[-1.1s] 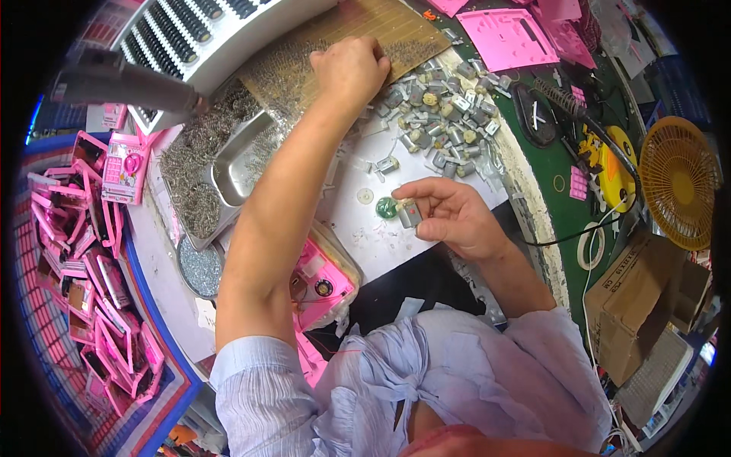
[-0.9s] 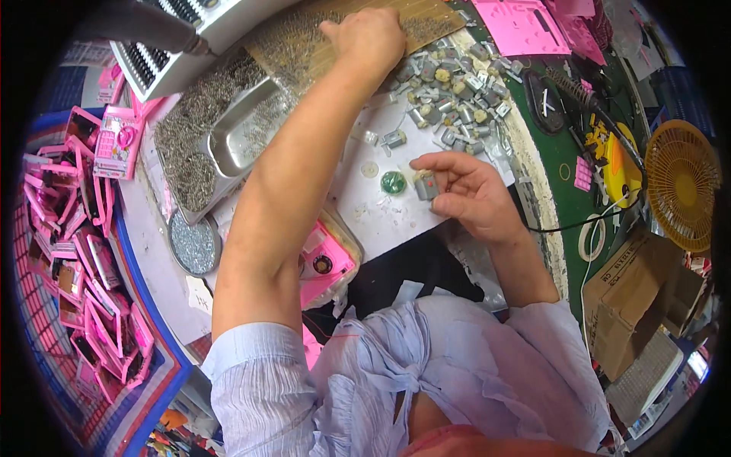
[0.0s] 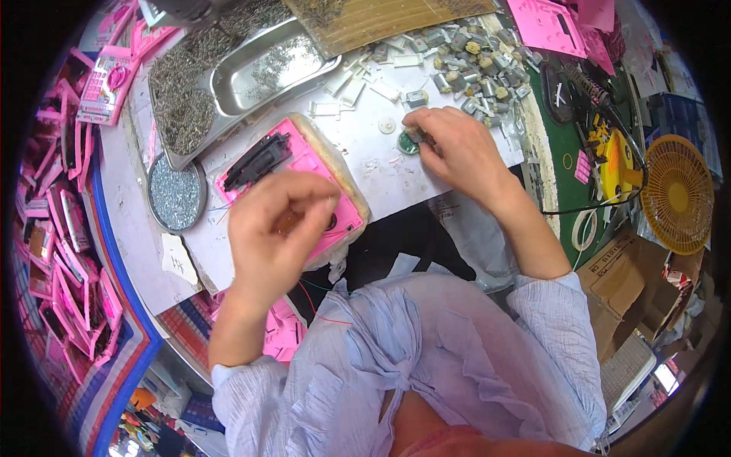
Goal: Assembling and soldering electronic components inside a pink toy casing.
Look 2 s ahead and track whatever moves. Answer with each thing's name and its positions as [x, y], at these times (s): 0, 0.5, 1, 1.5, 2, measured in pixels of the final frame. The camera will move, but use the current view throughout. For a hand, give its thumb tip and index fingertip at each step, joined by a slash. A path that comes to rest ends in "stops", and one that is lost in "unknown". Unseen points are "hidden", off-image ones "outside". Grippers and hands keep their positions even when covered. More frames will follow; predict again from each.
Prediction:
small grey metal motor: [417, 135] [339, 207] [339, 222] [331, 237] [327, 237]
left hand: [326, 200]/[329, 189] [333, 231]/[317, 210] [330, 235]/[315, 221] [323, 243]/[310, 236] [319, 247]/[302, 242]
right hand: [424, 141]/[410, 119] [351, 229]/[326, 190] [349, 233]/[327, 203] [348, 244]/[336, 234] [346, 238]/[331, 231]

